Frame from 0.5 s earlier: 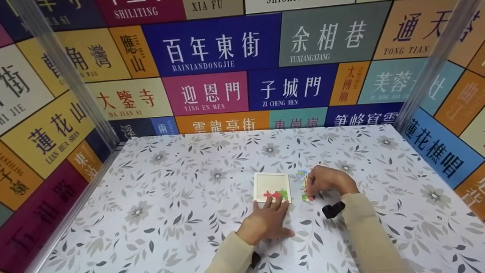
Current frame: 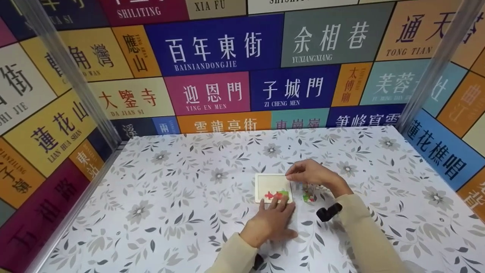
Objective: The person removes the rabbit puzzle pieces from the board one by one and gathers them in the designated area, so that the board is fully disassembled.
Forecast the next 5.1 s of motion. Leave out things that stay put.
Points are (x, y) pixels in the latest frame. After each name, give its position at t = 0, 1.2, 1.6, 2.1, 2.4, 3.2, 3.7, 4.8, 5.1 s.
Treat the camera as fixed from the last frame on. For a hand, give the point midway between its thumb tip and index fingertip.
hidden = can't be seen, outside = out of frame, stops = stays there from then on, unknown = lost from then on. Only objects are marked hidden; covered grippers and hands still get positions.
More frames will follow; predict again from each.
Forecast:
red puzzle piece: (273, 196) (273, 195) (281, 175) (315, 184) (321, 198) stops
right hand: (292, 174) (280, 187) (289, 170) (322, 177) (329, 190) (309, 183) (297, 186) (290, 187) (290, 190)

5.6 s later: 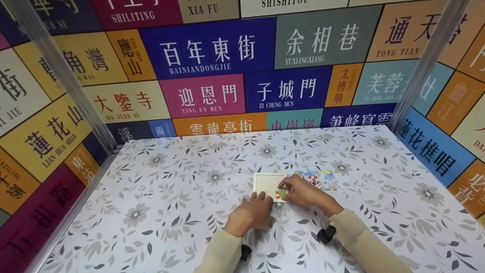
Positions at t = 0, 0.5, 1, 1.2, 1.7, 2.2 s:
green and red puzzle piece: (281, 194) (281, 194) (282, 194) (282, 194) (295, 179) (335, 193)
right hand: (286, 190) (286, 190) (287, 190) (287, 189) (300, 175) (341, 188)

